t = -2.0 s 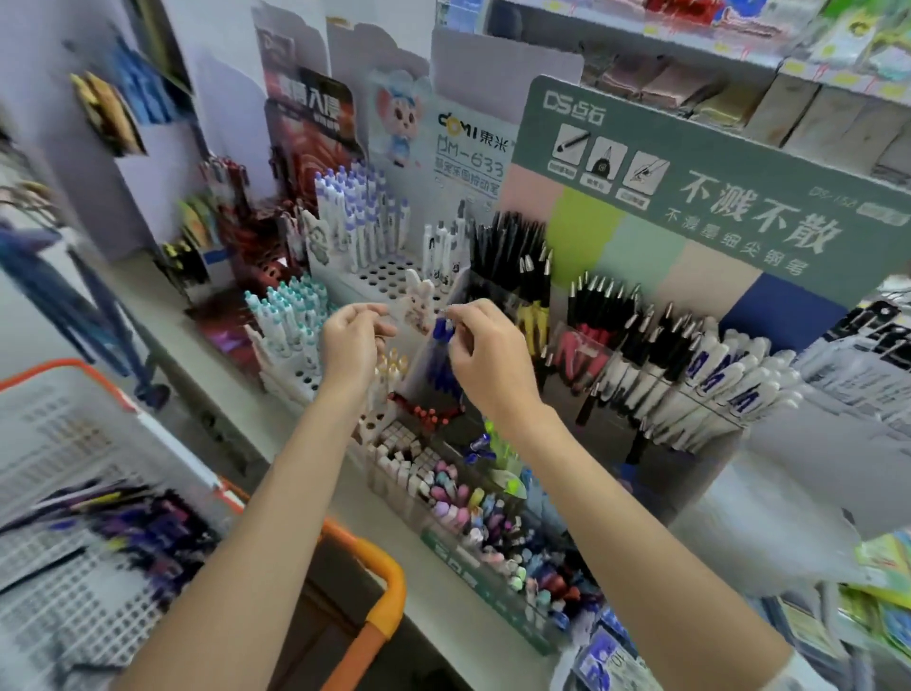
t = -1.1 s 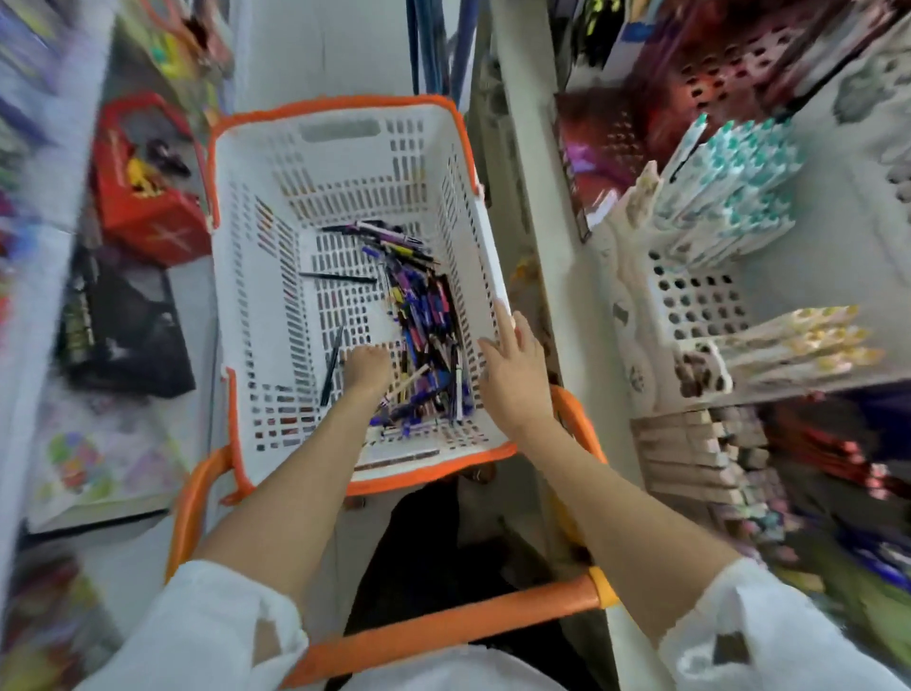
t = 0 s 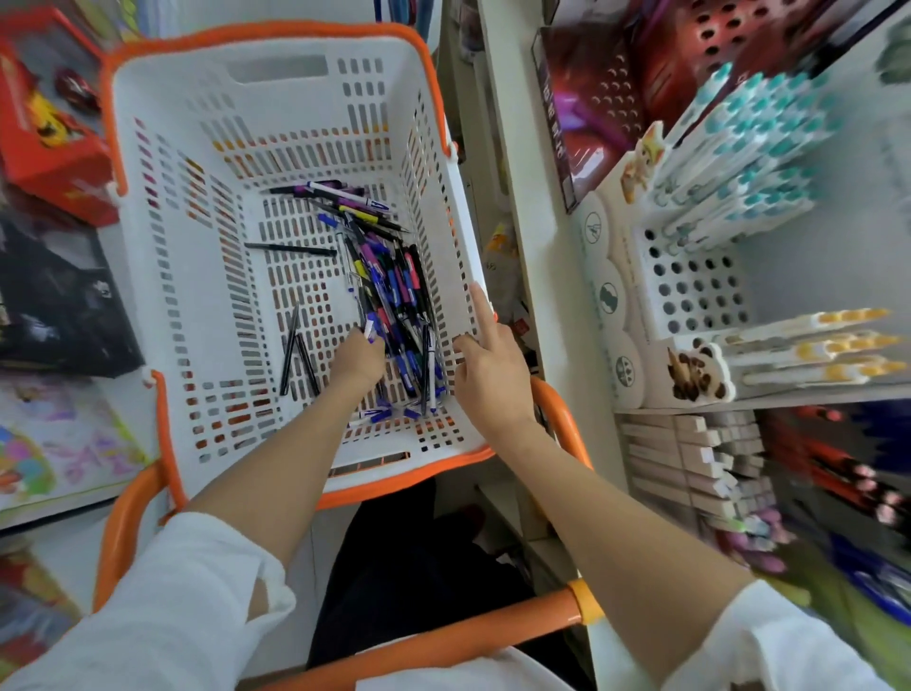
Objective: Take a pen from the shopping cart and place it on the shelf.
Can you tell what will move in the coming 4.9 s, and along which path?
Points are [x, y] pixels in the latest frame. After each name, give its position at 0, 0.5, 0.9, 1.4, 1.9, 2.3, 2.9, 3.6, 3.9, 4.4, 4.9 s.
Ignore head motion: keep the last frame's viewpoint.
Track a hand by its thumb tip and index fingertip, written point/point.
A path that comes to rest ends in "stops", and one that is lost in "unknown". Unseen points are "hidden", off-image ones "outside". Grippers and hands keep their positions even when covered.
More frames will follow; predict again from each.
bunch of assorted pens: [370, 328] [356, 295] [357, 280] [363, 301] [412, 319] [419, 313] [373, 235] [875, 281] outside outside outside
white pen with blue mark: hidden hidden hidden hidden [385, 311] [403, 291] [437, 186] outside outside hidden hidden
black and yellow pen: hidden hidden [377, 275] [392, 289] [450, 317] [454, 315] [405, 225] outside outside outside outside
black and purple pen: hidden [350, 280] [345, 264] [369, 289] [433, 308] [439, 305] [380, 220] [896, 287] outside outside outside
blue pen: hidden [375, 334] [350, 297] [340, 304] [395, 311] [391, 319] [359, 257] [818, 299] outside outside outside
left hand: [377, 337]/[356, 334] [365, 271]/[359, 242] [388, 270]/[375, 234] [410, 304]/[430, 270] [457, 345]/[503, 307] [462, 346]/[490, 321] [418, 227]/[429, 201] outside outside outside outside
right hand: [472, 362]/[464, 368] [458, 294]/[449, 281] [460, 281]/[416, 282] [408, 227]/[393, 213] [417, 243]/[406, 227] [404, 239]/[404, 234] [474, 197]/[458, 178] outside outside unknown

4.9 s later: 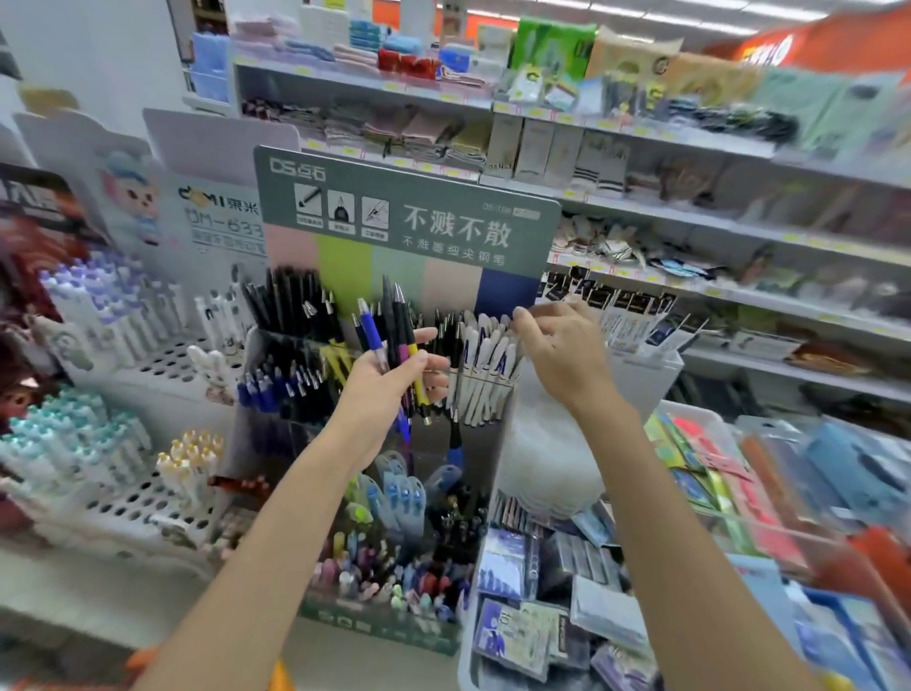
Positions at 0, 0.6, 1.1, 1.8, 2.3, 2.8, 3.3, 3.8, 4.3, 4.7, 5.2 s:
bunch of assorted pens: [394, 353] [357, 353] [238, 365] [274, 362] [301, 370] [335, 392] [344, 388] hidden hidden hidden hidden
black and yellow pen: [414, 360] [380, 346] [344, 300] hidden hidden hidden hidden hidden hidden hidden hidden
black and purple pen: [404, 352] [367, 348] [247, 359] [300, 340] [397, 362] [407, 410] hidden hidden hidden hidden hidden
black pen: hidden hidden hidden hidden hidden [339, 378] [354, 375] [328, 230] [283, 299] hidden hidden
blue pen: [382, 366] [340, 364] [234, 388] [265, 366] [297, 376] [333, 402] [335, 393] [271, 379] [251, 372] [295, 331] [277, 359]
left hand: [421, 356]/[433, 335] [382, 350]/[403, 338] [263, 357]/[285, 342] [299, 333]/[326, 322] [318, 344]/[335, 366] [351, 379]/[372, 384] [357, 386]/[391, 377] [280, 348]/[287, 355] [257, 353]/[277, 352] [311, 332]/[324, 334] [184, 393]/[201, 378]
right hand: [521, 313]/[515, 351] [386, 304]/[383, 277] [348, 269]/[342, 245] [303, 286]/[305, 260] [397, 334]/[399, 309] [416, 416]/[408, 390] [359, 322]/[352, 295] [350, 192]/[358, 175] [296, 293]/[286, 267] [298, 286]/[291, 274] [289, 316]/[285, 307]

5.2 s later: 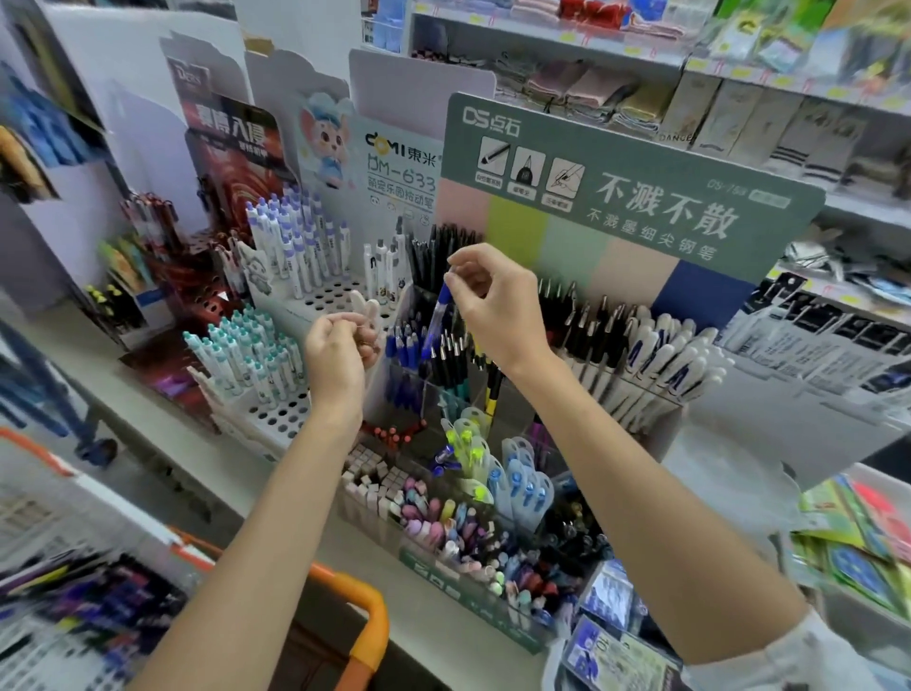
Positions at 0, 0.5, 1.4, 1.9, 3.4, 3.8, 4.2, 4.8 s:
blue pen: [436, 321] [409, 356] hidden hidden hidden hidden hidden hidden
bunch of blue, white and black pens: hidden hidden hidden outside outside [2, 681] outside outside
white pen with blue mark: hidden hidden hidden hidden outside outside [52, 677] outside
left hand: [345, 335]/[362, 324] [329, 349]/[348, 338] outside outside outside [18, 649]/[51, 653] [13, 607]/[43, 611] outside
right hand: [453, 278]/[451, 268] [430, 325]/[416, 303] [195, 571]/[158, 524] [200, 575]/[159, 524] [192, 575]/[155, 522] [80, 555]/[73, 510] outside outside

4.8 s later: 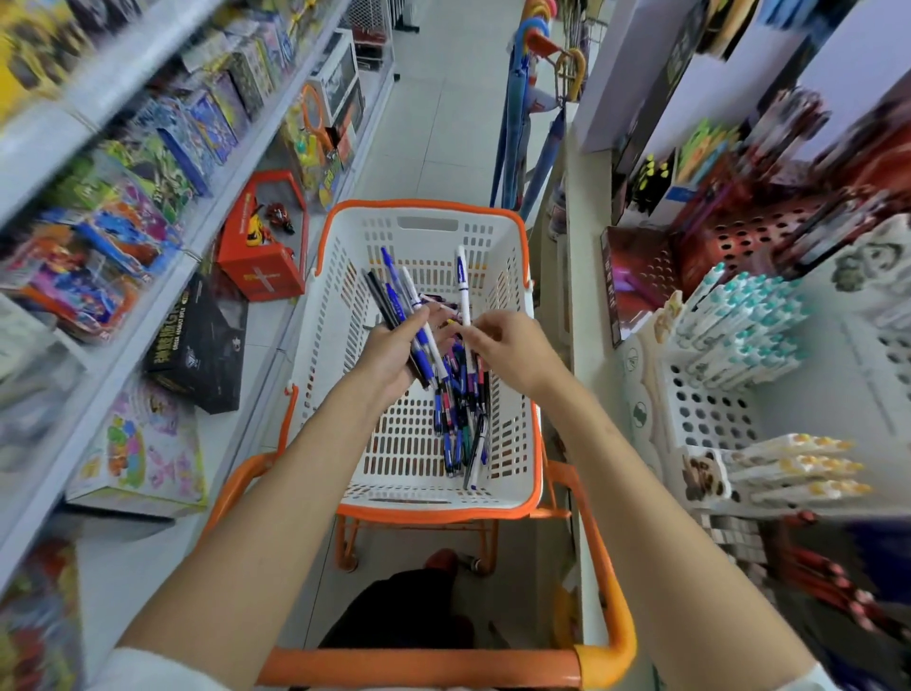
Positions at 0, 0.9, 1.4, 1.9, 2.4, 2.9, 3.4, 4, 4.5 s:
bunch of blue, white and black pens: [408, 325] [456, 361] [446, 357] [431, 353] [412, 321] [394, 308] [431, 346] [400, 327] [449, 305]
black pen: hidden hidden hidden hidden hidden hidden [426, 318] [454, 221] [467, 292]
blue pen: hidden [459, 338] [476, 298] [481, 289] [454, 300] [422, 307] [440, 368] hidden hidden
white pen with blue mark: [464, 302] [472, 375] [459, 374] [444, 363] [430, 313] hidden hidden hidden hidden
left hand: [427, 312]/[442, 311] [478, 371]/[498, 363] [471, 367]/[486, 363] [455, 354]/[469, 349] [432, 314]/[443, 302] [410, 288]/[421, 285] [457, 349]/[477, 348] [417, 309]/[426, 304] [460, 284]/[469, 282]
right hand: [461, 328]/[470, 353] [463, 303]/[454, 305] [477, 297]/[478, 279] [488, 261]/[496, 262] [463, 290]/[471, 292] [444, 288]/[455, 282] [429, 294]/[431, 295] [489, 235]/[493, 236] [536, 296]/[528, 286]

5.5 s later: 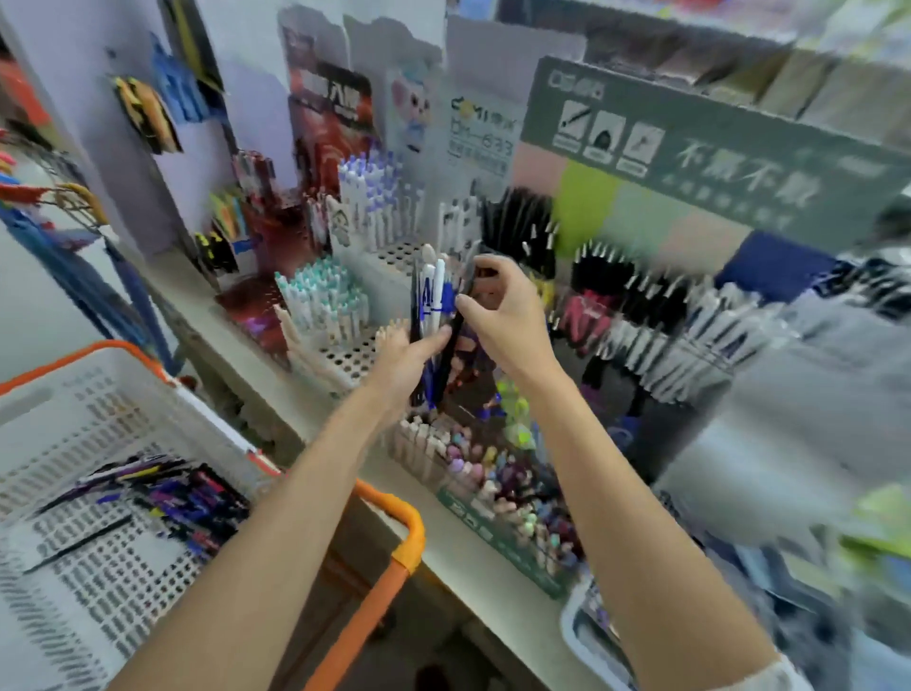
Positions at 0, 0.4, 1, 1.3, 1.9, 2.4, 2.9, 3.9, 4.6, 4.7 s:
bunch of blue, white and black pens: [433, 321] [454, 292] [461, 268] [461, 268] [498, 269] [465, 260] [458, 267] [415, 287] stops
black pen: [455, 331] [582, 190] [527, 213] [526, 219] hidden hidden hidden hidden hidden hidden
blue pen: hidden hidden hidden hidden [512, 280] [587, 233] [571, 263] [499, 249] hidden hidden
white pen with blue mark: [437, 302] [456, 273] [466, 245] [467, 246] [509, 244] [477, 249] [469, 258] [426, 270] [428, 267] [433, 269]
white pen with blue mark: [426, 302] [445, 274] [454, 247] [455, 247] [495, 246] [466, 247] [457, 258] [415, 272] [417, 269] [422, 270]
left hand: [447, 330]/[456, 325] [469, 296]/[483, 290] [475, 270]/[482, 262] [477, 269]/[484, 261] [517, 269]/[534, 267] [482, 261]/[501, 251] [474, 280]/[488, 264] [431, 291]/[449, 279] [434, 289]/[450, 277] [441, 290]/[455, 278]
right hand: [459, 295]/[468, 263] [600, 166]/[638, 127] [529, 204]/[536, 181] [528, 198]/[536, 187] [521, 227]/[521, 200] [618, 191]/[626, 169] [603, 225]/[608, 205] [522, 211]/[521, 198] [504, 292]/[498, 295] [515, 285]/[492, 269]

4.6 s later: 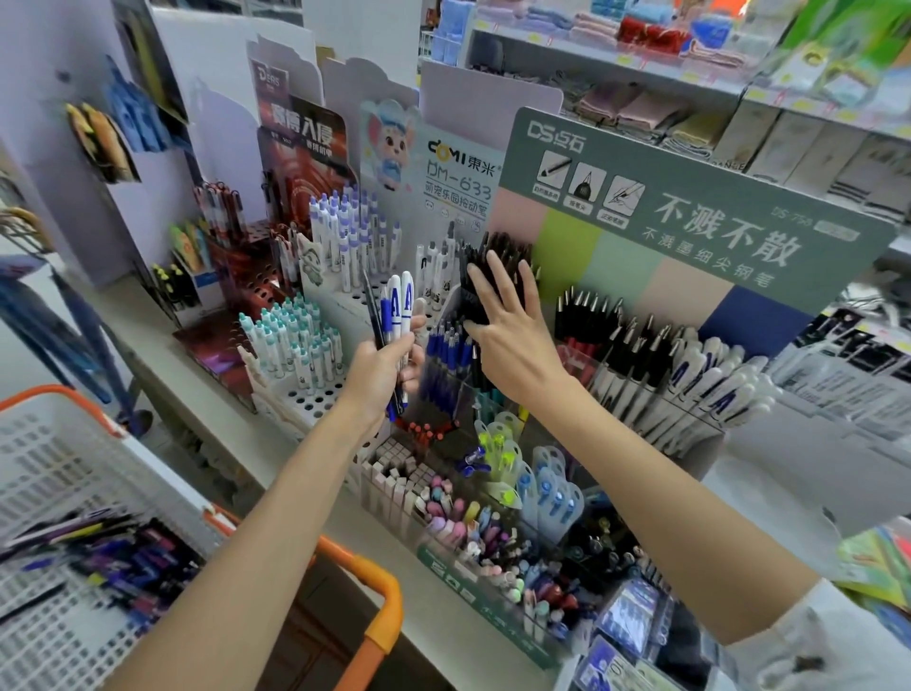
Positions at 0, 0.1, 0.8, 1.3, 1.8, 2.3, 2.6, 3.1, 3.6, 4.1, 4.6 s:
bunch of blue, white and black pens: [393, 335] [398, 336] [552, 334] [586, 357] [607, 360] [667, 371] [612, 357] [614, 363] [610, 364] [433, 303] [400, 300]
white pen with blue mark: [406, 313] [411, 315] [589, 332] [808, 320] hidden hidden hidden hidden hidden hidden hidden
white pen with blue mark: [394, 315] [400, 316] [561, 325] [595, 343] [626, 344] [701, 378] [878, 343] hidden hidden hidden hidden
blue pen: hidden hidden [547, 333] [580, 363] [605, 368] [671, 383] [614, 365] [617, 373] [616, 366] [545, 305] [484, 304]
left hand: [412, 337]/[428, 323] [419, 338]/[434, 325] [578, 333]/[594, 340] [609, 358]/[631, 363] [637, 360]/[664, 366] [708, 375]/[737, 387] [647, 348]/[677, 354] [649, 357]/[677, 366] [628, 386]/[656, 389] [450, 308]/[475, 321] [419, 303]/[443, 324]
right hand: [485, 338]/[478, 340] [497, 332]/[472, 315] [597, 289]/[617, 258] [833, 293]/[867, 264] [756, 355]/[734, 381] [749, 326]/[757, 297] outside [753, 378]/[749, 374] [673, 313]/[674, 277] [579, 266]/[593, 255] [502, 258]/[510, 244]

